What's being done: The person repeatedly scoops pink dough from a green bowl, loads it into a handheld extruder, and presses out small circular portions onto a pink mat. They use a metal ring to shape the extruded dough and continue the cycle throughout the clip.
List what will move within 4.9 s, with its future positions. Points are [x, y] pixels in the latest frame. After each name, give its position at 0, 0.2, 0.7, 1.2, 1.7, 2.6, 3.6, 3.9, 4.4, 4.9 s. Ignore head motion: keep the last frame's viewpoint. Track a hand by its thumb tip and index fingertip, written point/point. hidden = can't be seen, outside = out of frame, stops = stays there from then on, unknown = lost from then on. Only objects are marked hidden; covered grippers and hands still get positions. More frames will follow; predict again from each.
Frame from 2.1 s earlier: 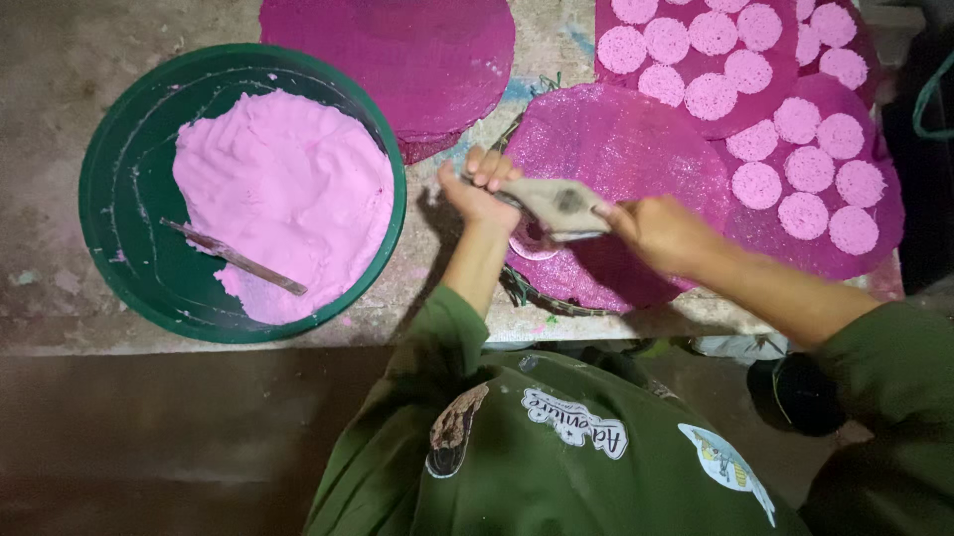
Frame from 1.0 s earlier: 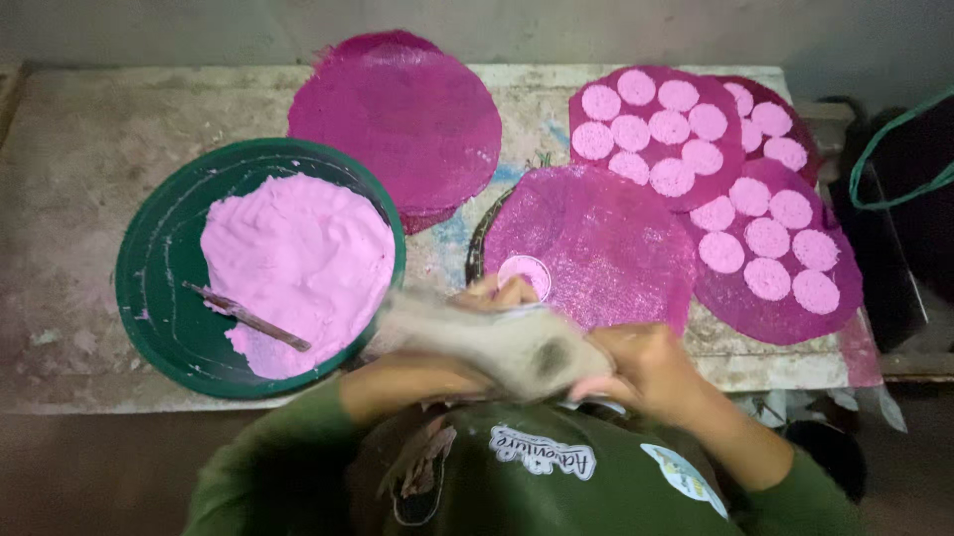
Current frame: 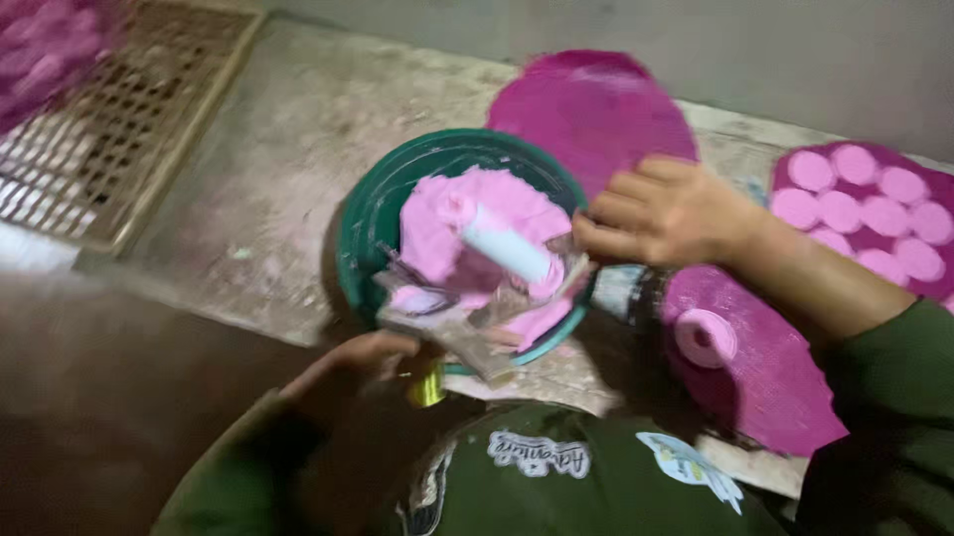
wooden dough extruder with brass nozzle: [462, 305] [403, 250] [381, 267] [383, 262] [436, 276] [430, 261] [425, 243] [437, 254] [384, 216] [371, 200]
flat wooden spatula: [455, 304] [455, 304] [440, 257] [513, 314] [516, 237] [469, 266] [469, 244] [459, 259] [451, 274] [451, 269]
left hand: [437, 344]/[464, 348] [426, 289]/[436, 291] [405, 262]/[389, 247] [407, 253]/[379, 229] [466, 283]/[448, 241] [442, 268]/[442, 241] [441, 243]/[439, 218] [444, 260]/[431, 219] [416, 224]/[383, 188] [388, 221]/[335, 195]
right hand: [592, 232]/[583, 217] [535, 186]/[529, 152] [467, 269]/[472, 261] [547, 318]/[539, 314] [563, 235]/[541, 229] [546, 272]/[524, 258] [551, 252]/[535, 240] [509, 268]/[494, 257] [501, 301]/[473, 269] [489, 290]/[468, 266]

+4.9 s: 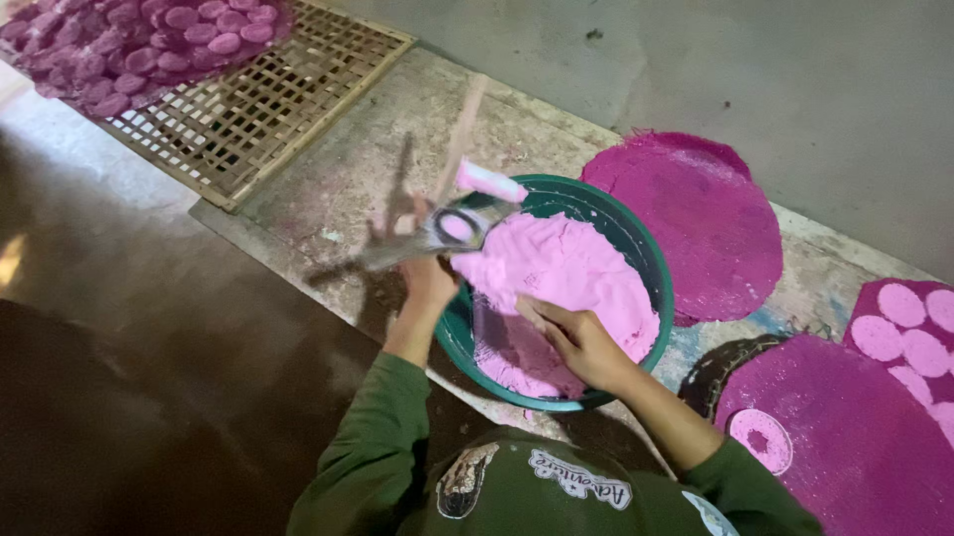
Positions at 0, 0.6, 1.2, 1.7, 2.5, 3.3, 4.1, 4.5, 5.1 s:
wooden dough extruder with brass nozzle: [458, 219] [636, 341] [741, 471] [822, 482] [790, 429] [850, 485] outside outside outside
flat wooden spatula: [514, 301] [507, 318] [498, 339] stops
thin metal ring: [759, 442] [759, 442] [759, 442] [759, 442] [759, 442] [777, 439] outside outside [790, 443]
pink mesh mat on round woven tray: [842, 439] [842, 439] [842, 439] [842, 439] [842, 439] [842, 439] [802, 453] [830, 458] [850, 461]
left hand: [466, 241]/[428, 206] [586, 398]/[598, 373] [735, 505]/[767, 487] [727, 344]/[829, 328] [724, 298]/[737, 318] [668, 433]/[694, 405] [699, 349]/[699, 308] [668, 428]/[661, 373] [716, 454]/[729, 407]
right hand: [544, 331]/[529, 303] [744, 322]/[737, 239] [786, 525]/[809, 475] outside/[791, 531] [831, 485]/[808, 524] outside/[815, 510] outside outside outside

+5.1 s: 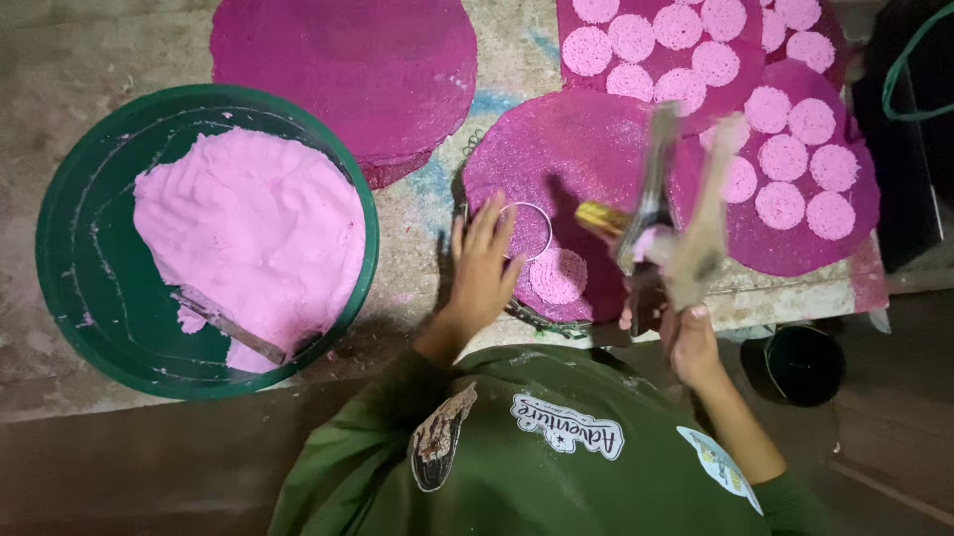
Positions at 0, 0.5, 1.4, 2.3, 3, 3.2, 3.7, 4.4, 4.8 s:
wooden dough extruder with brass nozzle: [665, 241] [556, 206] [525, 195] [529, 188] [719, 223] [692, 213] [505, 395] [308, 311] [160, 277]
flat wooden spatula: [234, 329] [234, 329] [234, 329] [234, 329] [234, 329] [234, 329] [234, 329] [277, 317] [294, 312]
thin metal ring: [523, 232] [521, 236] [521, 236] [521, 236] [516, 211] [507, 169] stops
left hand: [528, 252]/[515, 206] [435, 146]/[455, 153] [416, 131]/[429, 144] [424, 116]/[442, 117] [518, 249]/[519, 163] [527, 213]/[517, 103] [491, 380]/[500, 360] [309, 351]/[332, 338] [207, 288]/[193, 274]
right hand: [701, 309]/[634, 285] [610, 221]/[634, 274] [558, 221]/[574, 226] [565, 216]/[574, 209] [734, 289]/[685, 270] [689, 285]/[657, 276] [584, 404]/[581, 334] [365, 181]/[342, 184] [280, 296]/[296, 273]

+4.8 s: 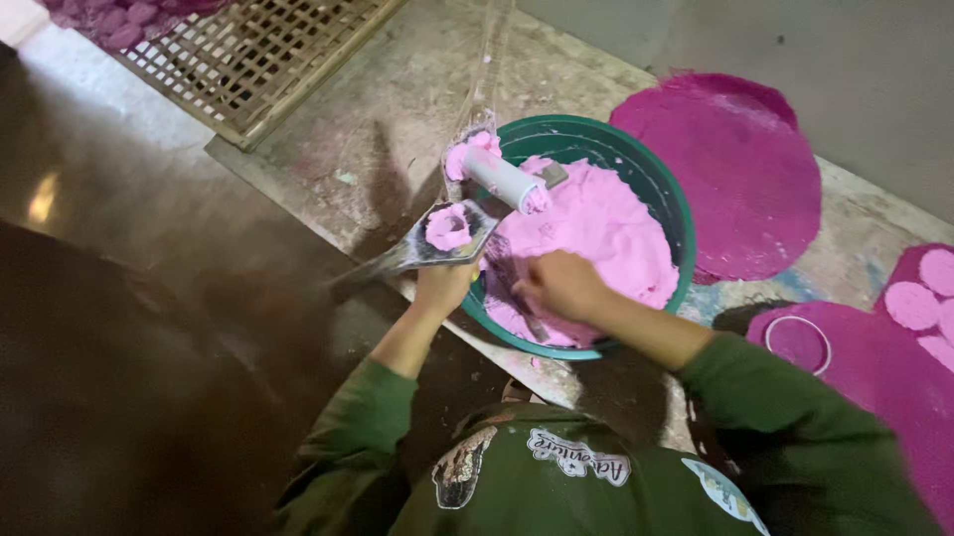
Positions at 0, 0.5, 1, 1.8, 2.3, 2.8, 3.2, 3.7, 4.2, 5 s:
wooden dough extruder with brass nozzle: [462, 216] [461, 226] [467, 215] [534, 263] [516, 254] [505, 236] [491, 202] [450, 166] [633, 314] [783, 431]
flat wooden spatula: [525, 308] [501, 250] [591, 304] [593, 268] [584, 272] [586, 268] [535, 267] [528, 265] [520, 275] [507, 292]
left hand: [479, 245]/[480, 229] [485, 236]/[473, 220] [485, 230]/[472, 207] [545, 283]/[538, 239] [536, 279]/[535, 226] [521, 257]/[519, 218] [515, 218]/[502, 174] [472, 186]/[442, 157] [594, 358]/[608, 325] [738, 420]/[758, 396]
right hand: [515, 288]/[532, 280] [531, 269]/[531, 269] [619, 318]/[610, 314] [691, 288]/[673, 276] [658, 295]/[645, 277] [653, 303]/[636, 273] [569, 299]/[551, 265] [559, 295]/[541, 266] [760, 280]/[772, 179] outside/[726, 487]

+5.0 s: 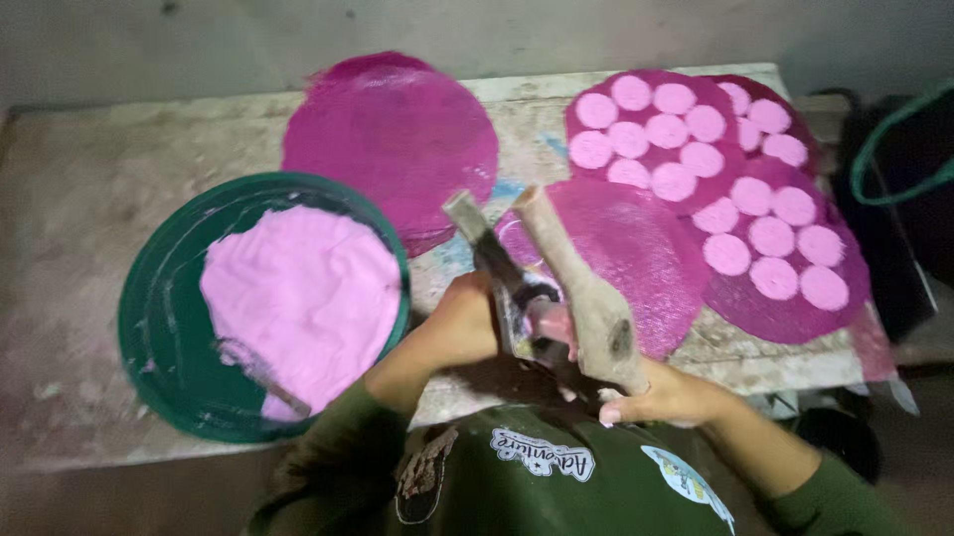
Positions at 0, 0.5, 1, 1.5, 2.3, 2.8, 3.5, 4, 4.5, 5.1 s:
wooden dough extruder with brass nozzle: [566, 310] [753, 327] [711, 221] [758, 255] [714, 280] [554, 348] [542, 291] [554, 290] [527, 293] [543, 279]
thin metal ring: [514, 238] [514, 238] [514, 238] [491, 293] [517, 313] stops
pink mesh mat on round woven tray: [611, 271] [585, 283] [548, 259] [555, 262] stops
left hand: [527, 331]/[531, 300] [481, 268]/[484, 254] [468, 312]/[453, 295] [491, 327]/[473, 260] [485, 321]/[468, 294] [416, 282]/[463, 222] [425, 239]/[445, 235] [453, 232]/[469, 239] [435, 231]/[446, 235] [448, 222]/[460, 224]
right hand: [609, 418]/[573, 375] [675, 353]/[714, 328] [657, 270]/[687, 244] [686, 313]/[707, 270] [673, 355]/[680, 307] [628, 362]/[591, 402] [595, 312]/[617, 348] [593, 308]/[625, 343] [569, 315]/[588, 349] [580, 298]/[599, 313]

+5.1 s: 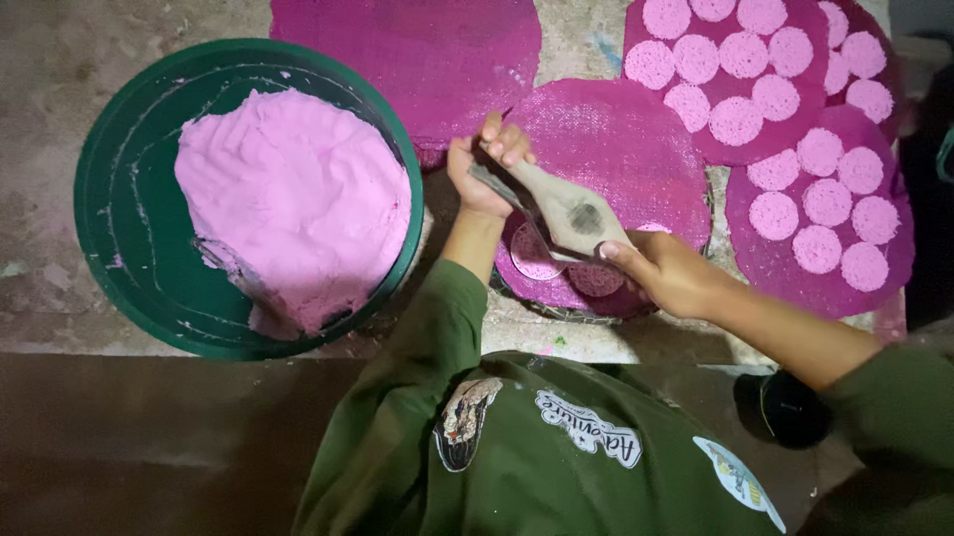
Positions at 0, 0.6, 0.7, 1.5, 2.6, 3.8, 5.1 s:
wooden dough extruder with brass nozzle: [566, 216] [722, 224] [751, 237] [757, 255] [544, 217] [563, 198] [695, 205]
thin metal ring: [538, 252] [543, 251] [543, 249] [534, 214] hidden [541, 234] hidden
left hand: [469, 134]/[483, 140] [533, 285]/[542, 203] [533, 286]/[536, 200] [518, 247]/[525, 239] [431, 146]/[455, 165] [462, 122]/[478, 139] [590, 228]/[617, 113]
right hand: [605, 244]/[617, 261] [754, 301]/[690, 254] [776, 321]/[718, 254] [773, 335]/[721, 276] [577, 236]/[597, 256] [591, 219]/[609, 223] [696, 300]/[680, 268]

